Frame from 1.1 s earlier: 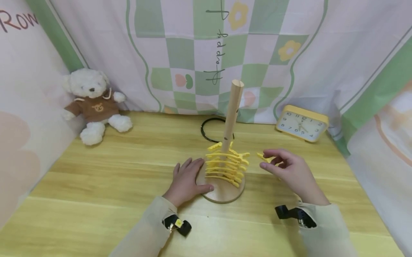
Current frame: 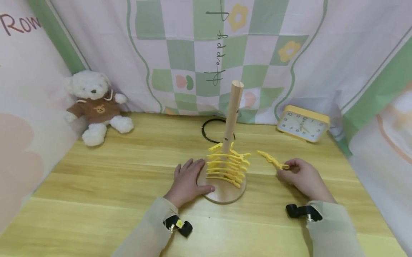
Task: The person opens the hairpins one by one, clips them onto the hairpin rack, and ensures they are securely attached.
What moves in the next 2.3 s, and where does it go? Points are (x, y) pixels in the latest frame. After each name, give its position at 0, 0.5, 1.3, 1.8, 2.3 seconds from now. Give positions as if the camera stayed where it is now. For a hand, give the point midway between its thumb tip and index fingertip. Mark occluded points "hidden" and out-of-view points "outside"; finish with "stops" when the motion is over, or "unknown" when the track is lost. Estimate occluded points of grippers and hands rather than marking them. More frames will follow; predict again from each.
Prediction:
yellow hairpin: (273, 161) (274, 144) (254, 144) (246, 146) (239, 146)
right hand: (288, 167) (296, 149) (281, 152) (270, 155) (262, 155)

